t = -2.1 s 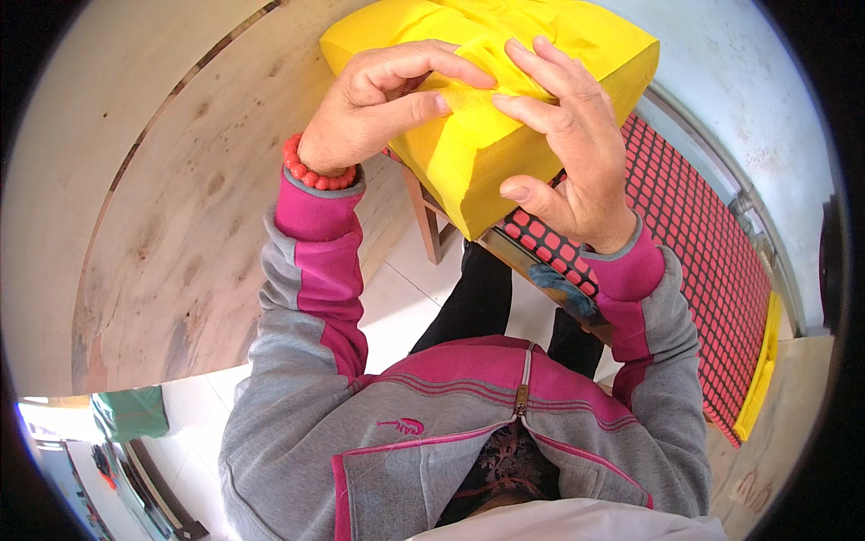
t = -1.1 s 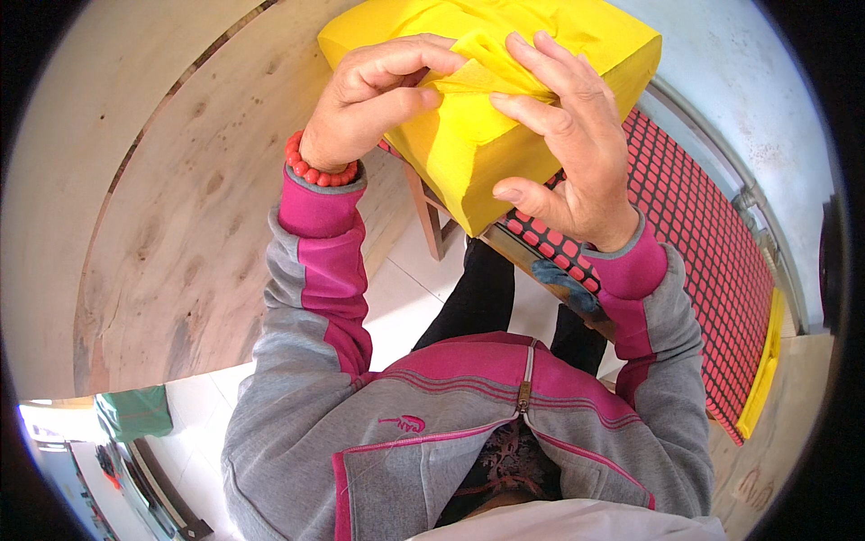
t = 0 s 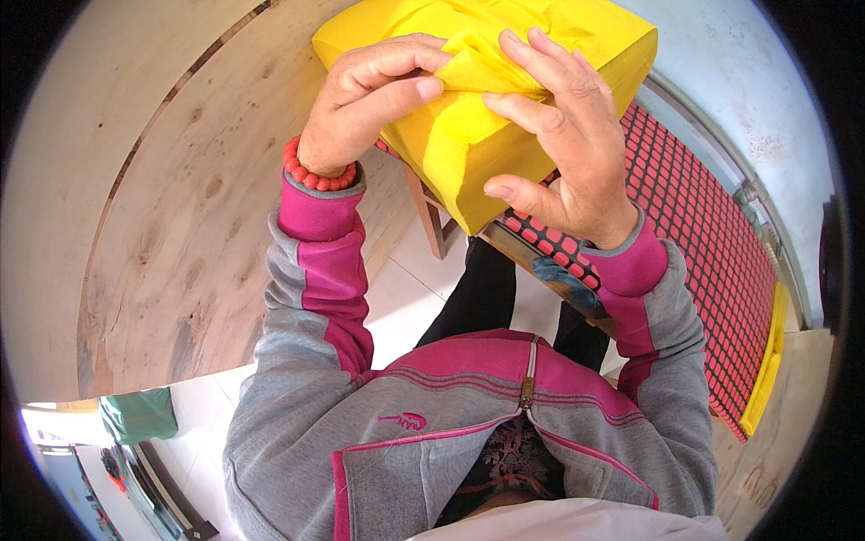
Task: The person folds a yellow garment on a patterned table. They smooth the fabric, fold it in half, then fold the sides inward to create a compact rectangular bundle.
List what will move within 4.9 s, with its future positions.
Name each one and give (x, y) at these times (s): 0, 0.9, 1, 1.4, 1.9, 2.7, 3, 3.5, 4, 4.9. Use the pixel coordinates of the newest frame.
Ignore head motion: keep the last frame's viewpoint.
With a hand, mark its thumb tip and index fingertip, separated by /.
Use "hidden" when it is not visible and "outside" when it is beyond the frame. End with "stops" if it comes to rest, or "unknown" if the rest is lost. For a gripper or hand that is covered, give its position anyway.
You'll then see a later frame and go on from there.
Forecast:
left hand: (421, 90)/(447, 72) (415, 106)/(448, 67) (420, 103)/(451, 68) (441, 105)/(462, 74) (443, 80)/(459, 79) (410, 101)/(450, 70) (440, 98)/(461, 73) (444, 76)/(443, 63) (407, 52)/(424, 35) (379, 71)/(402, 64)
right hand: (482, 185)/(495, 100) (482, 174)/(496, 94) (484, 173)/(495, 92) (489, 176)/(502, 92) (477, 193)/(494, 106) (480, 182)/(495, 91) (487, 181)/(505, 96) (534, 161)/(540, 132) (545, 309)/(550, 301) (525, 331)/(536, 320)

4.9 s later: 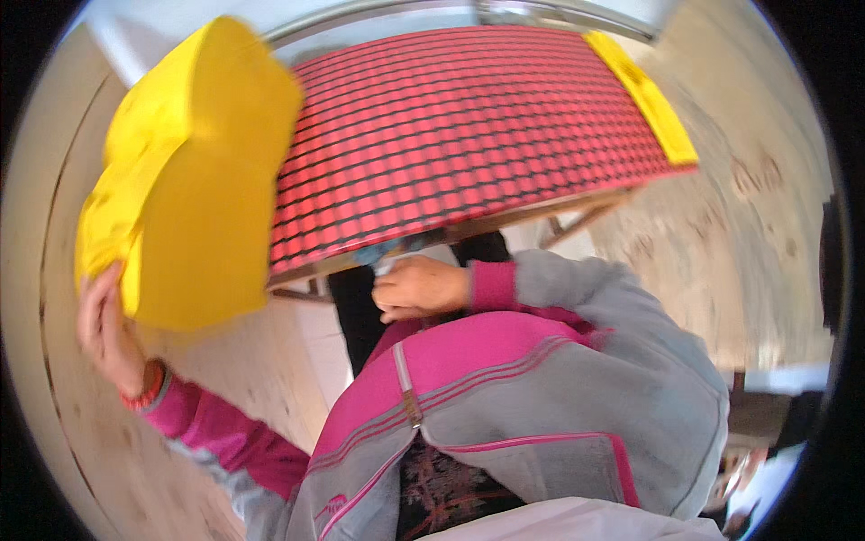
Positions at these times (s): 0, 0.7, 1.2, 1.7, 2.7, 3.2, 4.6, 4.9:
bunch of yellow fabric sheets: (124, 169) (82, 224) (87, 219) (85, 223) (93, 212) stops
left hand: (106, 288)/(112, 268) (116, 283)/(134, 266) (125, 307)/(133, 266) (118, 274)/(126, 264) (133, 295)/(120, 260) (112, 271)/(123, 265) stops
right hand: (389, 318)/(388, 301) (180, 338)/(133, 269) (184, 329)/(133, 266) (181, 326)/(133, 265) (178, 324)/(135, 261) (181, 316)/(137, 263) stops

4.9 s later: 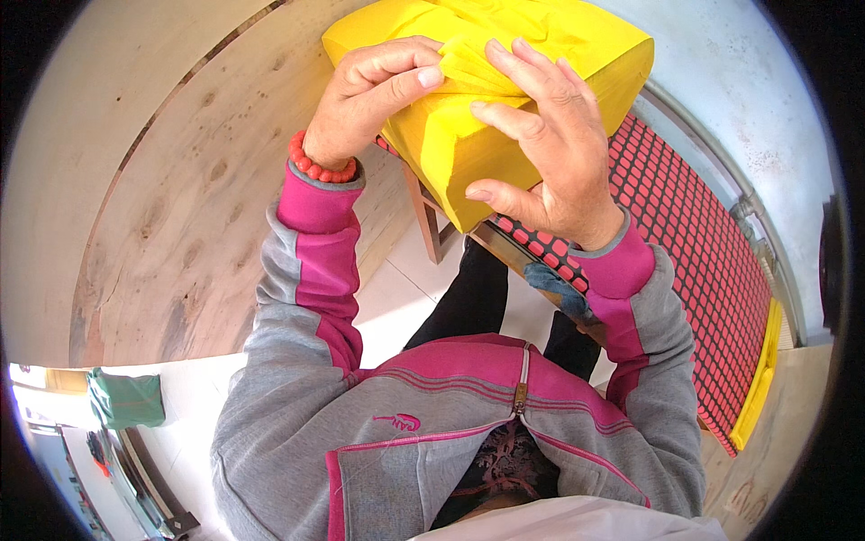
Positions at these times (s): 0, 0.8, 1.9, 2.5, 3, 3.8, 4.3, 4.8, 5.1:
bunch of yellow fabric sheets: (492, 27) (495, 27) (501, 24) (490, 42) (488, 36) (486, 27) (510, 38) (475, 23) (478, 27)
left hand: (435, 79)/(442, 87) (409, 110)/(442, 76) (445, 81)/(448, 71) (425, 91)/(455, 86) (384, 62)/(411, 45) (406, 83)/(433, 71) (431, 85)/(466, 91) (409, 98)/(458, 94) (409, 101)/(459, 91)
right hand: (467, 189)/(486, 112) (468, 182)/(487, 101) (470, 189)/(488, 109) (516, 142)/(527, 91) (508, 303)/(515, 295) (549, 279)/(560, 265) (527, 330)/(544, 294) (475, 206)/(489, 109) (475, 200)/(488, 102)

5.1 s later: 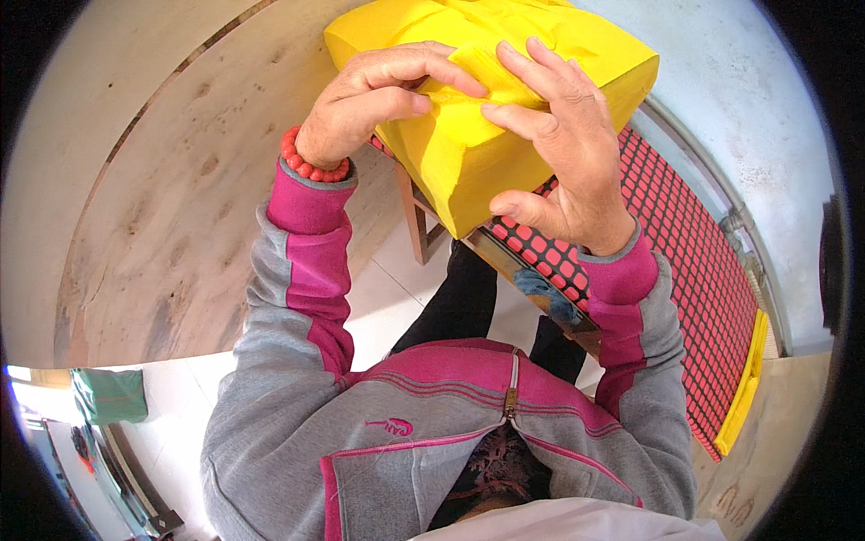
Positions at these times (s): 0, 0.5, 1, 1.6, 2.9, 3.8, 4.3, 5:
bunch of yellow fabric sheets: (493, 32) (495, 32) (499, 35) (498, 36) (499, 36) (531, 43) (576, 22) (598, 129)
left hand: (415, 103)/(467, 96) (444, 101)/(470, 92) (457, 84)/(462, 90) (419, 109)/(455, 81) (408, 100)/(450, 82) (486, 101)/(498, 83) outside (672, 323)/(691, 319)
right hand: (479, 210)/(496, 111) (485, 202)/(504, 105) (480, 204)/(501, 114) (480, 198)/(499, 109) (480, 192)/(502, 109) (630, 101)/(661, 61) (648, 74)/(593, 102) (679, 148)/(649, 122)

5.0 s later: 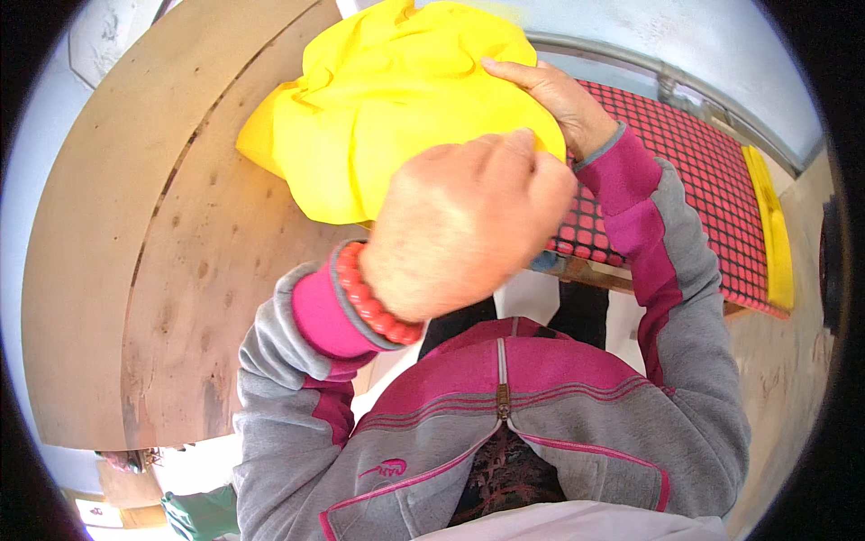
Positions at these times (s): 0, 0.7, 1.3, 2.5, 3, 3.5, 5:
bunch of yellow fabric sheets: (412, 101) (605, 197) stops
left hand: (526, 196)/(533, 179) (639, 217)/(646, 198) (608, 207)/(604, 143) (609, 212)/(610, 155) unknown
right hand: (485, 62)/(461, 62) (644, 163)/(638, 164) (646, 157)/(643, 163) (595, 159)/(587, 134) (621, 131)/(616, 108) (567, 124)/(554, 108) (584, 165)/(589, 142)

